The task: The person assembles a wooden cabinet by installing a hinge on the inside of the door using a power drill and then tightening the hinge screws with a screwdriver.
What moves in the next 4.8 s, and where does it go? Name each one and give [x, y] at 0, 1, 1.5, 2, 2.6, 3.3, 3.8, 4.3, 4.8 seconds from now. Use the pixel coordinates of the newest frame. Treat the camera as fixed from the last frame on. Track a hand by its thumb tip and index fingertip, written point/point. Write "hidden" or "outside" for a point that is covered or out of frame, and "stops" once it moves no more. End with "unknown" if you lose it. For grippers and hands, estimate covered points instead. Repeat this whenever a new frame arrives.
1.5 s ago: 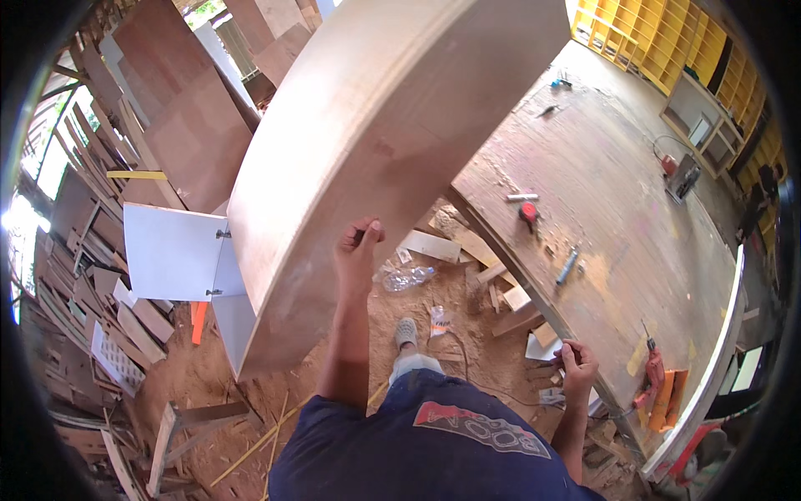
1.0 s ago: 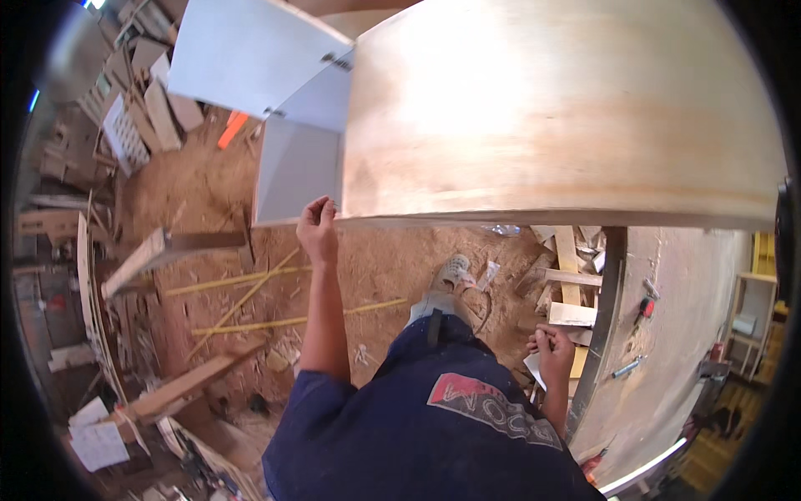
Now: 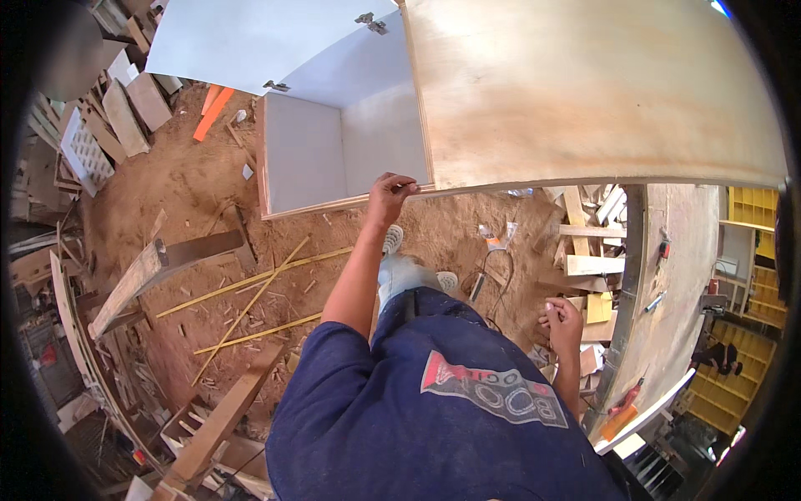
handful of small dark screws: hidden hidden hidden hidden [420, 190] [455, 233] [510, 302] [583, 392] [640, 402]
left hand: [414, 185]/[412, 181] [420, 191]/[417, 186] [421, 192]/[419, 190] [420, 193]/[419, 191] [424, 189]/[429, 186] [460, 237]/[465, 237] [520, 301]/[519, 300] [589, 390]/[590, 390] [638, 405]/[640, 405]
right hand: [549, 306]/[548, 303] [484, 302]/[484, 300] [484, 299]/[490, 293] [483, 292]/[490, 289] [489, 215]/[474, 207] [468, 249]/[470, 238] [543, 358]/[543, 349] [552, 429]/[550, 425] [583, 427]/[583, 424]

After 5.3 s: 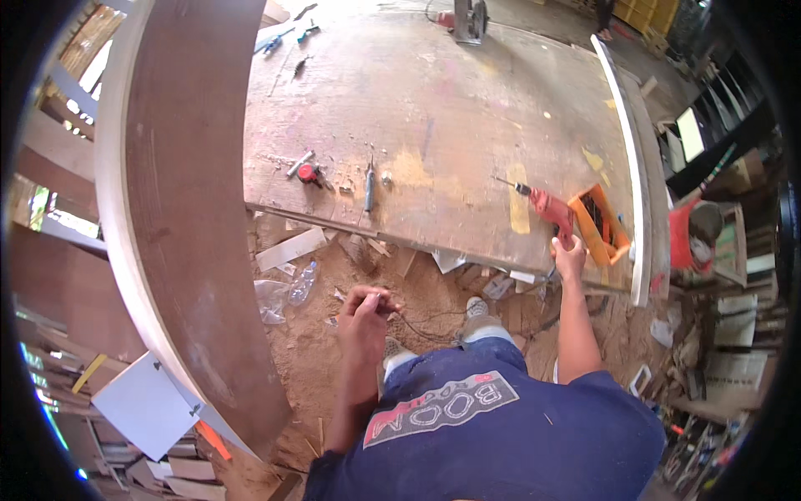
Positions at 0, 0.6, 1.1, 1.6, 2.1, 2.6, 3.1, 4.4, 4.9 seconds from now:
handful of small dark screws: [382, 304] [455, 274] [473, 265] [498, 256] [535, 258] [538, 255] [539, 257] [566, 241] [566, 234]
left hand: [377, 297]/[381, 293] [452, 263]/[452, 263] [472, 251]/[473, 252] [494, 248]/[495, 249] [530, 250]/[532, 251] [534, 248]/[534, 248] [533, 249]/[535, 250] [562, 235]/[562, 234] [567, 236]/[566, 230]
right hand: [555, 237]/[568, 234] [542, 233]/[562, 230] [600, 236]/[600, 235] [589, 234]/[581, 226] [601, 252]/[588, 249] [591, 226]/[590, 222] [588, 230]/[586, 213] [602, 205]/[601, 207] [579, 231]/[576, 225]

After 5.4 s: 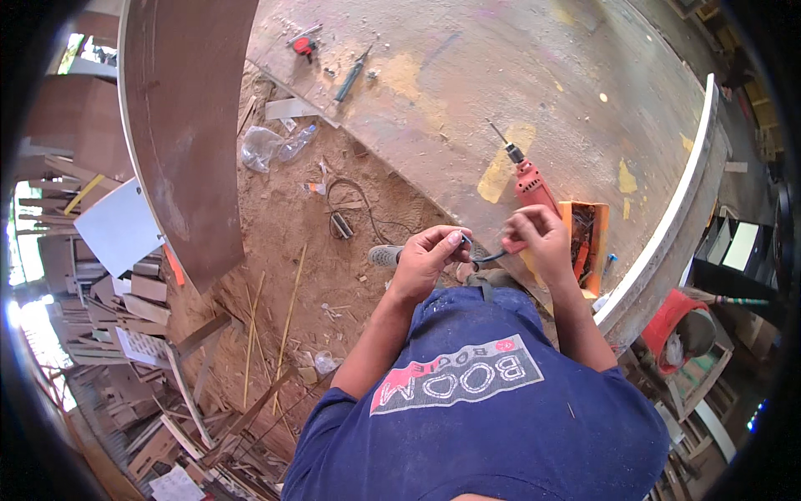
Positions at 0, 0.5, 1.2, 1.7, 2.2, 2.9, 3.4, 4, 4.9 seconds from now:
red corded power drill: [534, 192] [550, 197] [424, 103] [214, 202] [189, 255] [170, 322] [146, 320] [136, 293] [140, 258]
handful of small dark screws: [462, 242] [370, 230] [248, 236] [202, 298] [193, 350] [181, 372] [153, 366] [125, 309] [120, 246]
left hand: [453, 236]/[466, 233] [358, 229]/[377, 219] [242, 241]/[250, 223] [198, 301]/[198, 296] [192, 360]/[190, 352] [178, 376]/[179, 372] [149, 371]/[150, 366] [119, 309]/[121, 306] [115, 242]/[118, 240]
right hand: [511, 226]/[513, 217] [533, 220]/[557, 221] [402, 148]/[422, 128] [201, 225]/[193, 197] [180, 258]/[166, 245] [163, 330]/[151, 316] [143, 320]/[139, 311] [135, 306]/[134, 297] [137, 265]/[139, 261]

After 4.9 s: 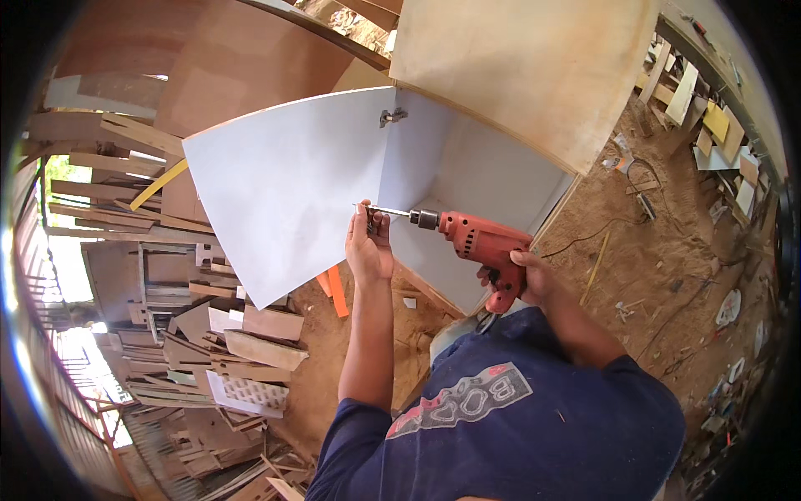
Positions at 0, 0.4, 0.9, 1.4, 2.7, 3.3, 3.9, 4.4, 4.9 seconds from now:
red corded power drill: [484, 242] [485, 213] [465, 177] [460, 161] [460, 166] [461, 168] [469, 180] [463, 167] [462, 159]
handful of small dark screws: [373, 222] [396, 184] [407, 145] [400, 134] [399, 137] [398, 138] [407, 138] [411, 136] [412, 131]
left hand: [357, 209]/[367, 203] [386, 170]/[393, 167] [403, 134]/[407, 133] [394, 124]/[399, 122] [390, 126]/[397, 122] [389, 127]/[395, 123] [399, 128]/[405, 126] [401, 126]/[411, 123] [406, 122]/[410, 119]
right hand: [516, 254]/[484, 250] [505, 225]/[486, 222] [471, 189]/[465, 186] [464, 175]/[462, 170] [462, 183]/[462, 176] [463, 185]/[465, 177] [471, 198]/[472, 187] [466, 184]/[469, 173] [466, 177]/[469, 168]

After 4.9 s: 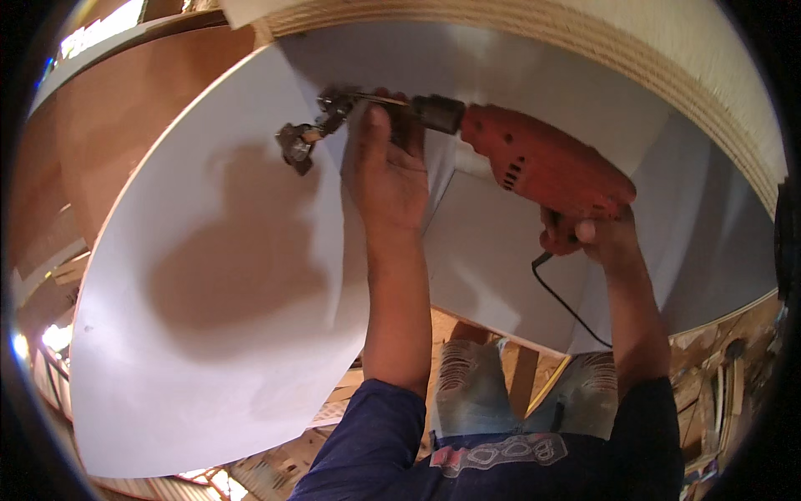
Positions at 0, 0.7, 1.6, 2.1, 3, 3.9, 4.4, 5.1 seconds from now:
red corded power drill: [546, 163] [611, 337] [616, 445] [664, 428] [669, 432] [685, 458] [678, 464] [673, 457]
plywood cabinet door with white inner face: [213, 276] [213, 276] [282, 350] [366, 375] [466, 362] [550, 254] [541, 221] [532, 225]
left hand: [373, 113]/[381, 96] [385, 377]/[390, 375] [305, 470]/[307, 478] [414, 493]/[398, 497] [501, 474]/[468, 477] [615, 358]/[614, 350] [624, 318]/[621, 302] [532, 369]/[523, 359]
right hand: [578, 227]/[557, 172] [616, 399]/[629, 339] [619, 472]/[631, 443] [660, 450]/[669, 427] [664, 453]/[674, 431] [670, 480]/[685, 461] [660, 488]/[674, 470] [661, 478]/[673, 462]

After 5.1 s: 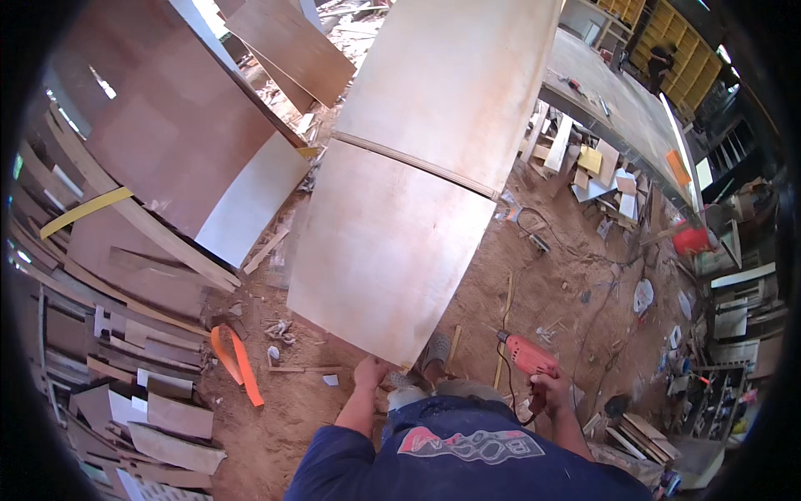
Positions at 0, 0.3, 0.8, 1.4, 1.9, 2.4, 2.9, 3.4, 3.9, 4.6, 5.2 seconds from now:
red corded power drill: [531, 357] [517, 342] [449, 283] [425, 251] [421, 229] [428, 241] [434, 245] [434, 265] [506, 299] [546, 365] [562, 388]
left hand: [387, 364]/[379, 361] [354, 383]/[347, 386] [319, 340]/[330, 342] [320, 202]/[319, 200] [339, 168]/[341, 160] [305, 295]/[300, 293] [303, 307]/[298, 306] [303, 327]/[299, 331] [351, 375]/[343, 377] [374, 394]/[366, 395] [401, 361]/[407, 364]
right hand: [537, 379]/[539, 368] [521, 360]/[524, 352] [457, 303]/[462, 281] [423, 274]/[438, 244] [417, 248]/[430, 233] [422, 259]/[439, 248] [429, 266]/[447, 247] [429, 286]/[447, 255] [509, 323]/[516, 293] [540, 390]/[557, 361] [563, 409]/[575, 378]

